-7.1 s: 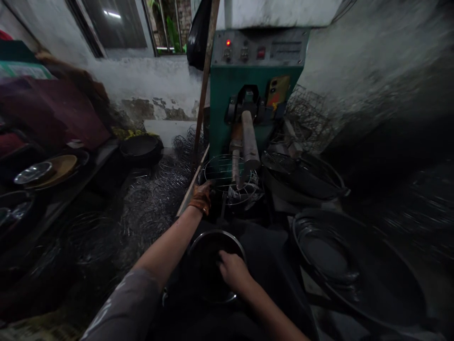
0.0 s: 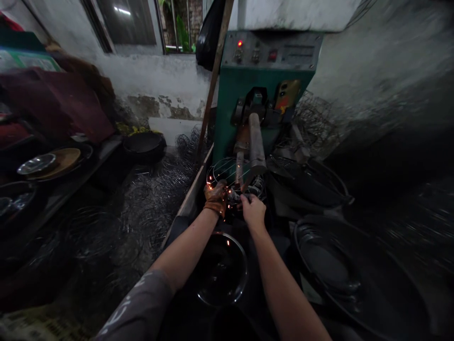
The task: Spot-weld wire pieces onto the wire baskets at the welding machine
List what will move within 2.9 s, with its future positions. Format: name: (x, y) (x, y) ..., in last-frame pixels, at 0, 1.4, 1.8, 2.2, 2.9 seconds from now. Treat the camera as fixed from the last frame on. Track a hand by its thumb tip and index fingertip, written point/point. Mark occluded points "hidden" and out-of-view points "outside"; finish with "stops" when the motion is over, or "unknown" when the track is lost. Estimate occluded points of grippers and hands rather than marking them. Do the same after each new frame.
small bent wire piece: hidden hidden (205, 289) (205, 290) (237, 208)
right hand: (243, 196)/(241, 197) (217, 266)/(213, 265) (211, 300)/(211, 295) (213, 292)/(212, 289) (237, 204)/(239, 209)

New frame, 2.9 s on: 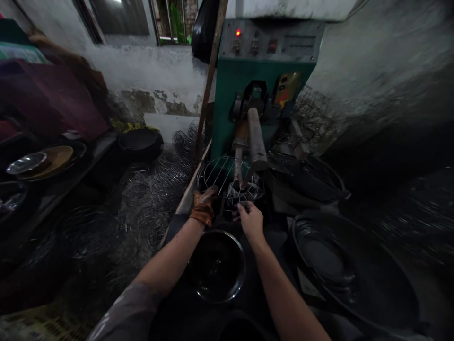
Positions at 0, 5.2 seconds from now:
right hand: (236, 201)/(238, 206) (215, 282)/(213, 282)

